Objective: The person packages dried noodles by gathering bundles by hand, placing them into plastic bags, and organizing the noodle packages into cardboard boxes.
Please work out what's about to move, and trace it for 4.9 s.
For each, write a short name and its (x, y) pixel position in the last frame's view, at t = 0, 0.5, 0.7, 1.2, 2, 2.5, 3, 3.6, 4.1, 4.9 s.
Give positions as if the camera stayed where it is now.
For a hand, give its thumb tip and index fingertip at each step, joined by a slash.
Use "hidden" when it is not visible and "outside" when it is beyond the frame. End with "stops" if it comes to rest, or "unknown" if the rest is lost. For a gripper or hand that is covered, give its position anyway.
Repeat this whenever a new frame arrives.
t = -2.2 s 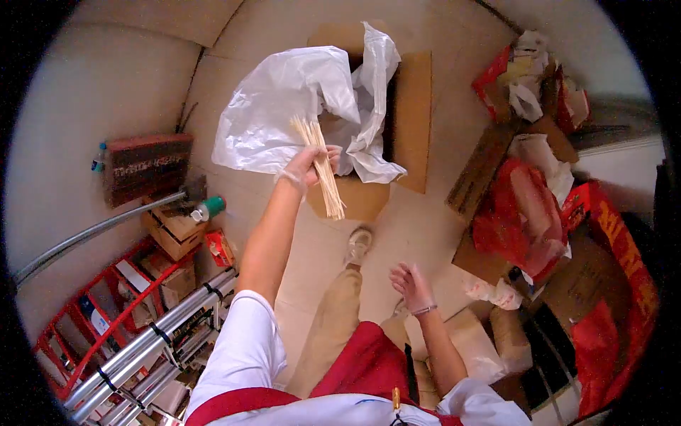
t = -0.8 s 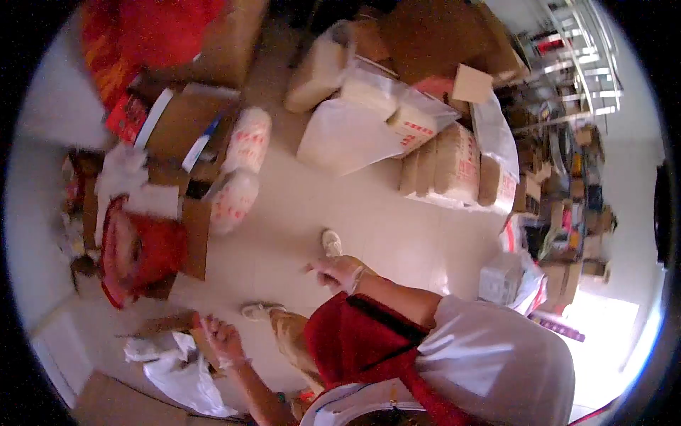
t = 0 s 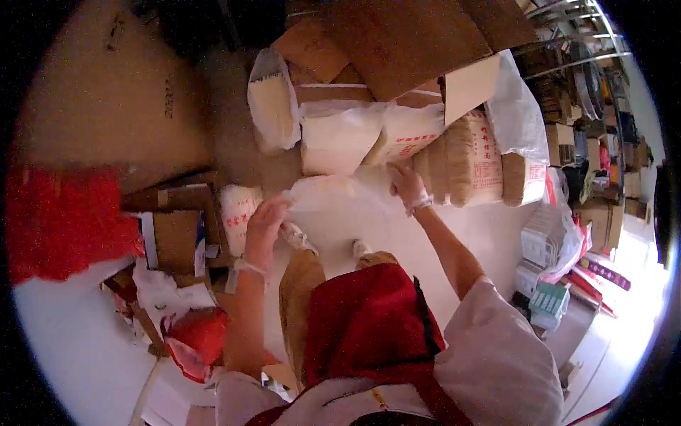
large clear plastic bag of noodles: (338, 136) (338, 136) (340, 144) (338, 143) (345, 144) (335, 153) (339, 152) (338, 165) (336, 161) (333, 152)
left hand: (284, 209)/(286, 201) (318, 130)/(318, 119) (316, 142)/(317, 141) (316, 142)/(318, 137) (315, 107)/(313, 97) (318, 127)/(320, 123) (326, 122)/(321, 124) (325, 143)/(323, 144) (326, 121)/(320, 123) (324, 118)/(317, 122)
right hand: (391, 170)/(387, 169) (378, 125)/(379, 121) (390, 139)/(387, 135) (331, 128)/(324, 113) (343, 133)/(339, 118) (348, 136)/(351, 118) (347, 147)/(350, 124) (354, 157)/(358, 142) (352, 155)/(353, 145) (344, 151)/(349, 142)

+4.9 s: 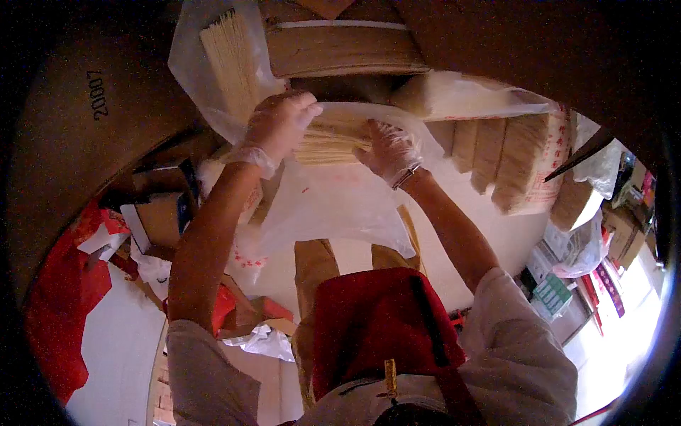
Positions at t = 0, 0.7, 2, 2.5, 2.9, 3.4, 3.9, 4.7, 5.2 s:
large clear plastic bag of noodles: (343, 138) (345, 129) (356, 93) stops
bundle of dried noodles: hidden hidden (380, 94) (387, 100) (377, 126) (367, 157) (376, 148) (296, 200) (289, 295)
left hand: (320, 106)/(307, 110) (321, 95)/(313, 98) (350, 121)/(359, 120) (353, 91)/(367, 94) (362, 95)/(371, 94) (353, 113)/(360, 114) (371, 112)/(377, 107) (220, 356)/(231, 326) (263, 391)/(266, 382)
right hand: (358, 148)/(370, 130) (364, 136)/(365, 114) (399, 101)/(398, 72) (404, 117)/(399, 83) (391, 137)/(378, 100) (356, 97)/(338, 76) (360, 94)/(351, 80) (200, 337)/(223, 296) (248, 380)/(261, 360)

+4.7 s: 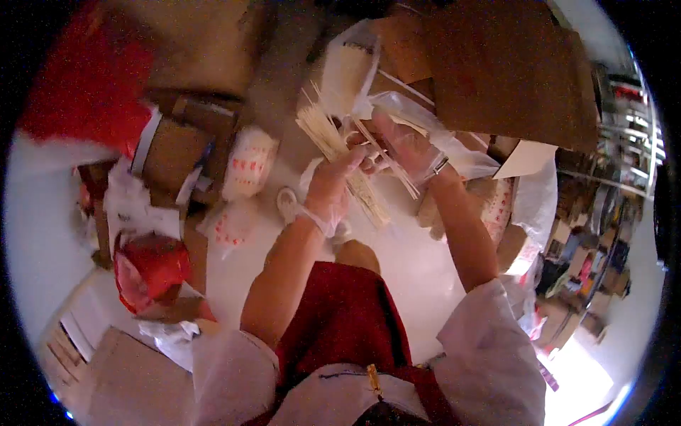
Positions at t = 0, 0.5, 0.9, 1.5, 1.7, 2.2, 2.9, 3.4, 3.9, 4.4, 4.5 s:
bundle of dried noodles: (343, 162) (277, 258) (225, 329) (188, 337) (188, 327) (188, 327) hidden hidden hidden hidden hidden
left hand: (360, 148)/(367, 144) (238, 327)/(246, 317) (198, 385)/(198, 379) (178, 373)/(183, 370) (195, 373)/(198, 367) (205, 395)/(207, 395) (295, 355)/(300, 356) (367, 170)/(366, 178) (381, 134)/(366, 133) (386, 132)/(383, 144) (386, 129)/(384, 143)
right hand: (375, 121)/(361, 134) (233, 299)/(245, 293) (193, 376)/(200, 369) (196, 370)/(203, 368) (199, 363)/(205, 362) (222, 393)/(225, 391) (439, 324)/(420, 330) (435, 135)/(434, 129) (392, 137)/(394, 116) (400, 122)/(399, 113) (399, 125)/(398, 113)

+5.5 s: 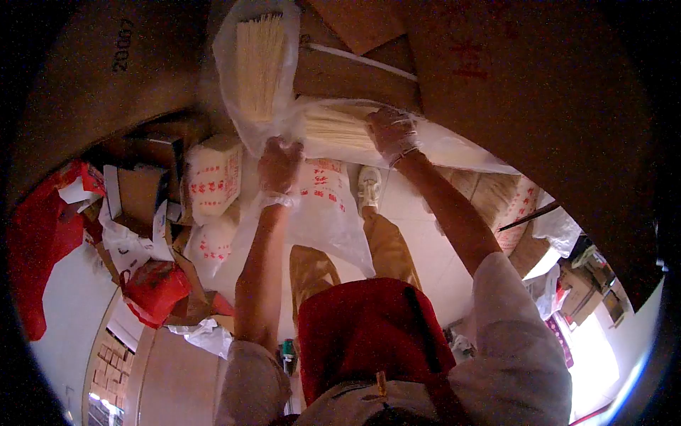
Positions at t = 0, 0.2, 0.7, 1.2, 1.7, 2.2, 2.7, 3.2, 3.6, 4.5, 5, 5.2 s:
large clear plastic bag of noodles: (349, 130) (345, 124) (347, 123) (347, 125) (349, 124) (365, 134) (350, 161) (339, 164) (346, 146) (348, 123) stops
left hand: (294, 149)/(286, 144) (289, 134)/(285, 126) (290, 116)/(275, 95) (293, 90)/(288, 91) (310, 71)/(308, 67) (356, 92)/(349, 87) (335, 165)/(333, 163) (350, 129)/(339, 127) (356, 119)/(345, 117) (294, 88)/(300, 68) (332, 140)/(332, 165) (326, 150)/(325, 170)
right hand: (371, 129)/(372, 118) (366, 128)/(367, 109) (372, 138)/(368, 123) (369, 139)/(366, 116) (350, 150)/(342, 134) (377, 128)/(381, 111) (363, 168)/(367, 155) (355, 181)/(356, 159) (374, 145)/(380, 127) (378, 130)/(378, 118) (363, 123)/(364, 109) (342, 122)/(345, 111)

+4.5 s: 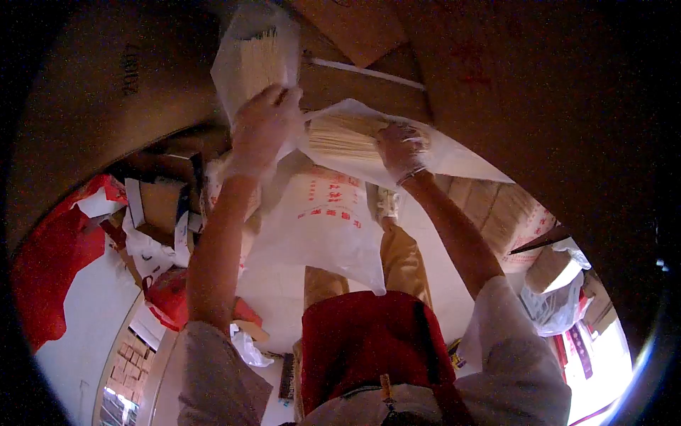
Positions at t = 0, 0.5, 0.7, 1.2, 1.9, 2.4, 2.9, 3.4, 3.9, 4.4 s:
left hand: (291, 109)/(294, 89) (337, 158)/(338, 183) (332, 168)/(331, 188) (323, 167)/(333, 189) (325, 164)/(335, 187) (353, 157)/(345, 146) (332, 174)/(328, 153) (338, 194)/(332, 171) (329, 188)/(332, 173) (332, 189)/(326, 173)
right hand: (388, 143)/(388, 131) (371, 137)/(371, 123) (351, 136)/(353, 124) (354, 136)/(358, 124) (365, 138)/(368, 132) (370, 158)/(364, 144) (370, 148)/(363, 126) (381, 151)/(378, 139) (383, 153)/(372, 133) (369, 151)/(368, 142)

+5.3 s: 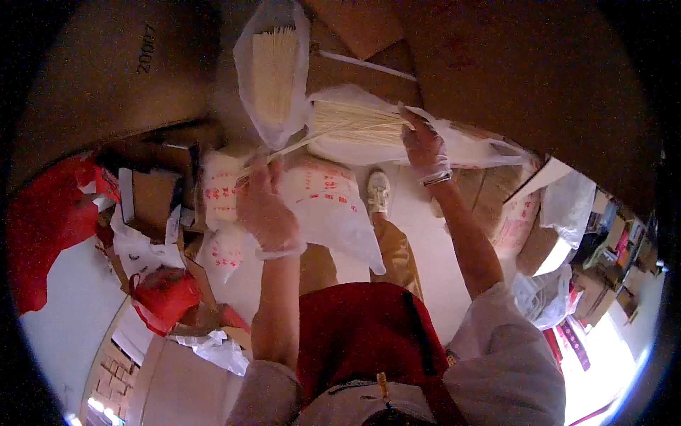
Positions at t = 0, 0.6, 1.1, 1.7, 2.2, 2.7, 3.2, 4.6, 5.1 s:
thin bunch of dried noodle strands: (319, 136) (201, 331) (226, 398) (219, 385) (208, 369) hidden hidden hidden hidden
left hand: (277, 174)/(274, 155) (184, 351)/(178, 341) (228, 402)/(225, 398) (224, 390)/(224, 388) (212, 375)/(212, 372) (245, 382)/(249, 383) (328, 390)/(332, 389) (433, 165)/(422, 160) (454, 173)/(450, 189)
right hand: (406, 130)/(403, 114) (270, 317)/(254, 295) (220, 397)/(216, 390) (212, 382)/(215, 380) (231, 373)/(236, 370) (270, 374)/(271, 372) (413, 364)/(405, 358) (494, 205)/(490, 196) (470, 184)/(465, 167)

